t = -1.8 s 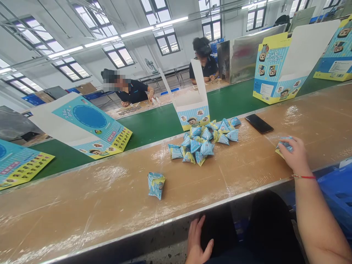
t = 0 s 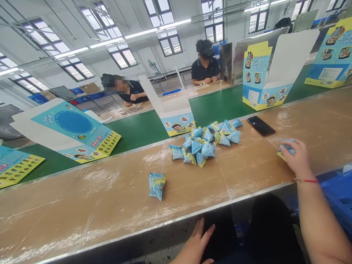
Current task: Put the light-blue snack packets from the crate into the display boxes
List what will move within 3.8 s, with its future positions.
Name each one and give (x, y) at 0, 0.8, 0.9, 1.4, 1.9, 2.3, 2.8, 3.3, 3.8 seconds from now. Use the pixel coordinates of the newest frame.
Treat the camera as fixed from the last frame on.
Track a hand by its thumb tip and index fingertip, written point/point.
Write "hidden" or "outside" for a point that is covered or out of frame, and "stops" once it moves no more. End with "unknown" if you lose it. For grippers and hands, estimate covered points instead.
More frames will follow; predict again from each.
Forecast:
open blue and yellow display box: (177, 116) (170, 117) (169, 117) (145, 123) (142, 121) (149, 120) (142, 122) stops
light-blue snack packet: (286, 150) (285, 150) (286, 150) (286, 151) (286, 150) (287, 150) (286, 149) (283, 145) (256, 45)
pair of light-blue snack packets: (157, 186) (157, 186) (157, 186) (157, 186) (157, 186) (157, 186) (157, 186) (157, 186) (150, 192)
left hand: (206, 262)/(213, 228) (174, 125)/(168, 113) (173, 124)/(167, 114) (172, 147)/(170, 139) (168, 142)/(162, 133) (164, 137)/(156, 124) (153, 155)/(151, 156) (133, 177)/(139, 173) (149, 189)/(148, 181)
right hand: (282, 147)/(282, 145) (281, 146)/(280, 145) (281, 146)/(280, 145) (282, 146)/(281, 145) (281, 146)/(282, 145) (282, 146)/(281, 145) (279, 147)/(286, 141) (277, 146)/(284, 144) (249, 49)/(268, 34)

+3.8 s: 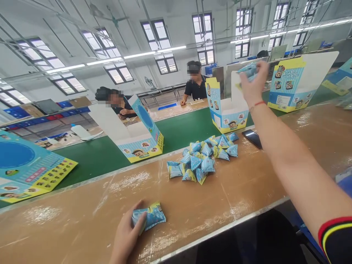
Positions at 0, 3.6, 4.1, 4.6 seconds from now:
pair of light-blue snack packets: (149, 217) hidden hidden (278, 165)

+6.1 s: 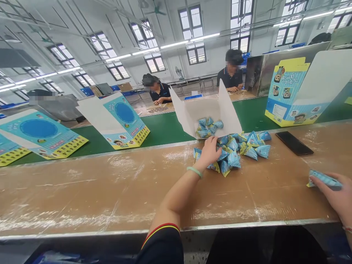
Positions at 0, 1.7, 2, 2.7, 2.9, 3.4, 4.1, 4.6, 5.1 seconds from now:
open blue and yellow display box: (208, 119) (208, 103) stops
pair of light-blue snack packets: (325, 180) (286, 92) hidden hidden hidden hidden hidden hidden hidden
light-blue snack packet: hidden (260, 135) (260, 135) (291, 109) (287, 118) (278, 119) (278, 136) stops
light-blue snack packet: hidden hidden hidden hidden hidden (258, 140) (260, 141) (270, 117) (274, 142)
right hand: (311, 175)/(323, 178) (299, 70)/(310, 71) (261, 123)/(262, 122) (285, 116)/(298, 105) (291, 117)/(285, 114) (276, 123)/(277, 121) (256, 145)/(257, 143) (271, 122)/(271, 118) (274, 140)/(275, 136)

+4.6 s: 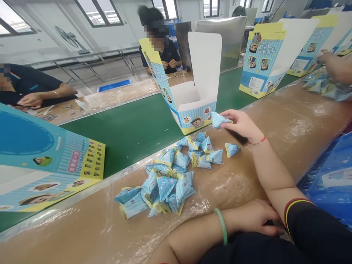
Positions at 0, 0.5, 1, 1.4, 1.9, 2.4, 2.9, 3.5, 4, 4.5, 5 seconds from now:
light-blue snack packet: (218, 120) (226, 141) hidden hidden hidden hidden (228, 139) stops
light-blue snack packet: (216, 156) (216, 156) (218, 154) (216, 149) (235, 195) stops
light-blue snack packet: (203, 162) (203, 162) (203, 162) (203, 162) (208, 159) (204, 154) (216, 183) (221, 184) stops
light-blue snack packet: hidden hidden hidden hidden hidden hidden (211, 148) (209, 145) (211, 157) (211, 161) (211, 161)
light-blue snack packet: hidden hidden hidden hidden hidden hidden (196, 144) (196, 144) (196, 144) (198, 137) (213, 131)
left hand: (285, 240)/(288, 230) (286, 241)/(289, 231) (294, 242)/(292, 235) (288, 239)/(290, 228) (291, 239)/(293, 229) (289, 240)/(289, 228) (288, 243)/(287, 232) (286, 243)/(287, 229) (284, 241)/(287, 228) (288, 240)/(288, 226) (286, 239)/(286, 225)
right hand: (220, 125)/(219, 117) (226, 138)/(226, 132) (217, 157)/(223, 153) (216, 153)/(223, 149) (204, 166)/(211, 156) (206, 148)/(215, 150) (212, 187)/(214, 178) (209, 149)/(209, 143) (215, 160)/(211, 154) (202, 142)/(209, 148) (218, 133)/(230, 134)

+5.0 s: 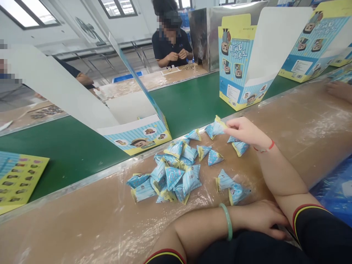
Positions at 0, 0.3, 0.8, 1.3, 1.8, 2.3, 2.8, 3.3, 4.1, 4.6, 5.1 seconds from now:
light-blue snack packet: (215, 158) (215, 158) (215, 158) (215, 158) (213, 159) (255, 97) hidden hidden hidden hidden hidden
light-blue snack packet: (219, 126) (217, 141) (224, 145) (220, 148) (234, 129) (264, 89) hidden hidden hidden hidden hidden
light-blue snack packet: (203, 152) (203, 152) (203, 152) (203, 152) (203, 152) (203, 152) (203, 152) (203, 152) (207, 140) (212, 172) (212, 172)
left hand: (288, 244)/(290, 231) (292, 244)/(293, 231) (294, 245)/(295, 232) (295, 247)/(295, 232) (296, 246)/(294, 232) (288, 249)/(291, 236) (293, 250)/(291, 236) (285, 246)/(289, 238) (291, 249)/(293, 236) (290, 247)/(295, 238) (288, 245)/(292, 235)
right hand: (224, 129)/(238, 131) (224, 142)/(232, 139) (232, 144)/(238, 143) (216, 163)/(213, 145) (216, 166)/(213, 155) (252, 105)/(259, 76) (235, 77)/(245, 60) (218, 140)/(217, 133) (205, 148)/(204, 136) (204, 144)/(206, 133) (214, 128)/(209, 135)

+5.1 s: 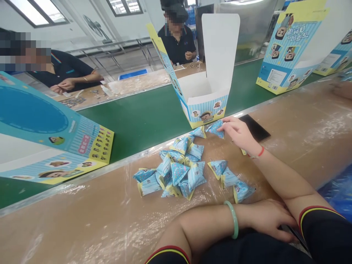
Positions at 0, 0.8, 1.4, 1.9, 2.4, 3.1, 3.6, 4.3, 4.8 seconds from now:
light-blue snack packet: (217, 168) (217, 168) (217, 148) stops
light-blue snack packet: (217, 129) (217, 142) (219, 140) stops
light-blue snack packet: (199, 132) (199, 132) (199, 132) (199, 132) (213, 127) (225, 124) (224, 124) (227, 128) (227, 128)
light-blue snack packet: hidden hidden hidden hidden (196, 132) (196, 132) (196, 132) (196, 132) (195, 115)
left hand: (293, 243)/(297, 233) (297, 246)/(300, 236) (297, 246)/(299, 235) (300, 243)/(302, 235) (298, 251)/(300, 238) (299, 253)/(303, 239) (300, 250)/(303, 237) (295, 250)/(302, 244) (300, 248)/(314, 237)
right hand: (221, 124)/(216, 132) (216, 161)/(215, 152) (219, 146)/(220, 145) (199, 155)/(195, 152) (224, 125)/(213, 133) (232, 117)/(226, 128) (222, 121)/(221, 123) (198, 136)/(198, 135) (205, 112)/(200, 108)

